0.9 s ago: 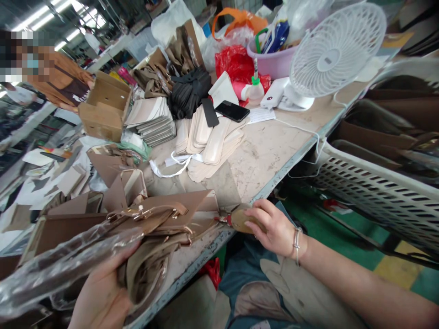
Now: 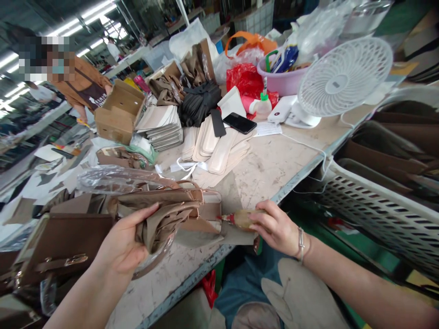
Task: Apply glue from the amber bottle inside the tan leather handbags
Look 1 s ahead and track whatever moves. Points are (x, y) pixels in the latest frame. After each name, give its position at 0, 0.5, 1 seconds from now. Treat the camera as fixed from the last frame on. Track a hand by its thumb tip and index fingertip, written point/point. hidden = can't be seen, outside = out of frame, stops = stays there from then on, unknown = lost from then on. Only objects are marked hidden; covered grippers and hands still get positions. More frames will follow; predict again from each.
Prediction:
amber glue bottle with red nozzle: (245, 219) (248, 217) (249, 204)
tan leather handbag: (175, 215) (175, 205) (176, 202)
left hand: (161, 211)/(171, 203) (165, 201)/(174, 194) (170, 195)/(177, 188)
right hand: (255, 224)/(249, 218) (255, 214)/(251, 207) (258, 204)/(254, 197)

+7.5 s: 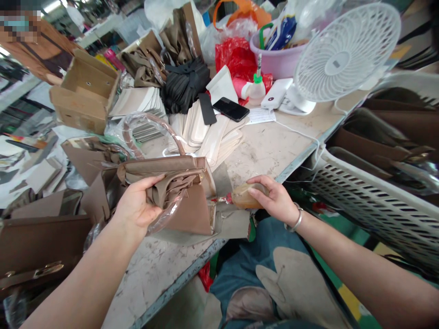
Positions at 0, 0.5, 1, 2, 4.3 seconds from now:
amber glue bottle with red nozzle: (246, 196) (247, 209) (327, 201) outside outside
tan leather handbag: (175, 192) (172, 202) (107, 186) (191, 248) (193, 238)
left hand: (165, 180)/(171, 173) (164, 184)/(170, 178) (85, 266)/(88, 256) (210, 317)/(211, 295) (198, 304)/(193, 293)
right hand: (249, 191)/(248, 186) (250, 199)/(247, 194) (336, 193)/(320, 188) outside/(216, 316) (333, 328)/(318, 294)

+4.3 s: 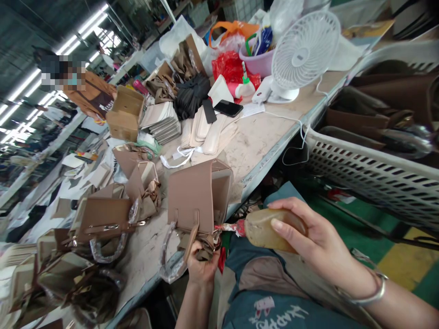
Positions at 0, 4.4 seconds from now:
tan leather handbag: (199, 201) (198, 188)
left hand: (203, 243)/(199, 234) (207, 222)/(205, 216)
right hand: (274, 223)/(269, 210) (282, 202)/(265, 205)

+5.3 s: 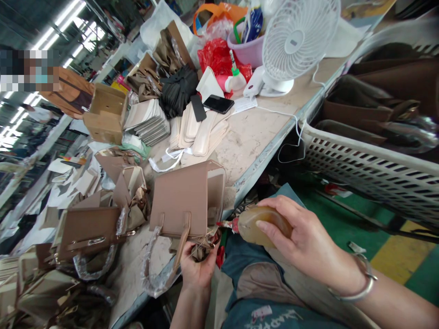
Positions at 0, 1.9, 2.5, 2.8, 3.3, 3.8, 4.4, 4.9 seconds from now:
amber glue bottle with red nozzle: (261, 225) (265, 233) (262, 225) (254, 215) (252, 204) (250, 190) (250, 190) (248, 186)
tan leather handbag: (187, 203) hidden (185, 206) (184, 206) (185, 206) (183, 208) (181, 210) (179, 211)
right hand: (262, 225)/(258, 210) (273, 218)/(269, 213) (263, 218)/(260, 210) (256, 212)/(252, 205) (253, 201)/(251, 195) (252, 188)/(252, 183) (251, 185)/(253, 181) (250, 180)/(250, 177)

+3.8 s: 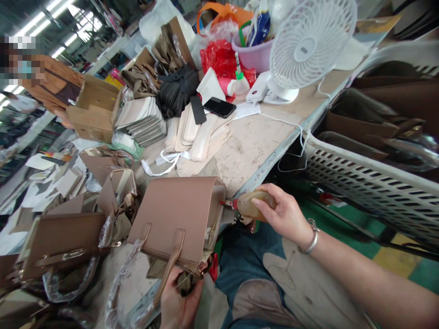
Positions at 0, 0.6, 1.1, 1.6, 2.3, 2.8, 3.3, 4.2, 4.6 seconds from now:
amber glue bottle with red nozzle: (253, 205) (253, 204) (250, 200) (251, 210) (241, 216) (245, 215) (244, 213) (252, 198) (284, 201)
tan leather handbag: (177, 219) (174, 222) (172, 224) (166, 225) (168, 189) (182, 175) (182, 172) (185, 166) (182, 170)
left hand: (185, 266)/(182, 258) (181, 269)/(178, 257) (178, 272)/(176, 267) (164, 271)/(159, 269) (169, 196)/(170, 188) (180, 175)/(182, 168) (183, 170)/(185, 161) (188, 164)/(191, 156) (185, 165)/(187, 162)
right hand: (255, 203)/(256, 197) (255, 199)/(256, 194) (253, 194)/(253, 189) (253, 205)/(253, 198) (247, 216)/(240, 211) (253, 218)/(244, 213) (254, 214)/(244, 209) (256, 198)/(252, 192) (287, 191)/(273, 188)

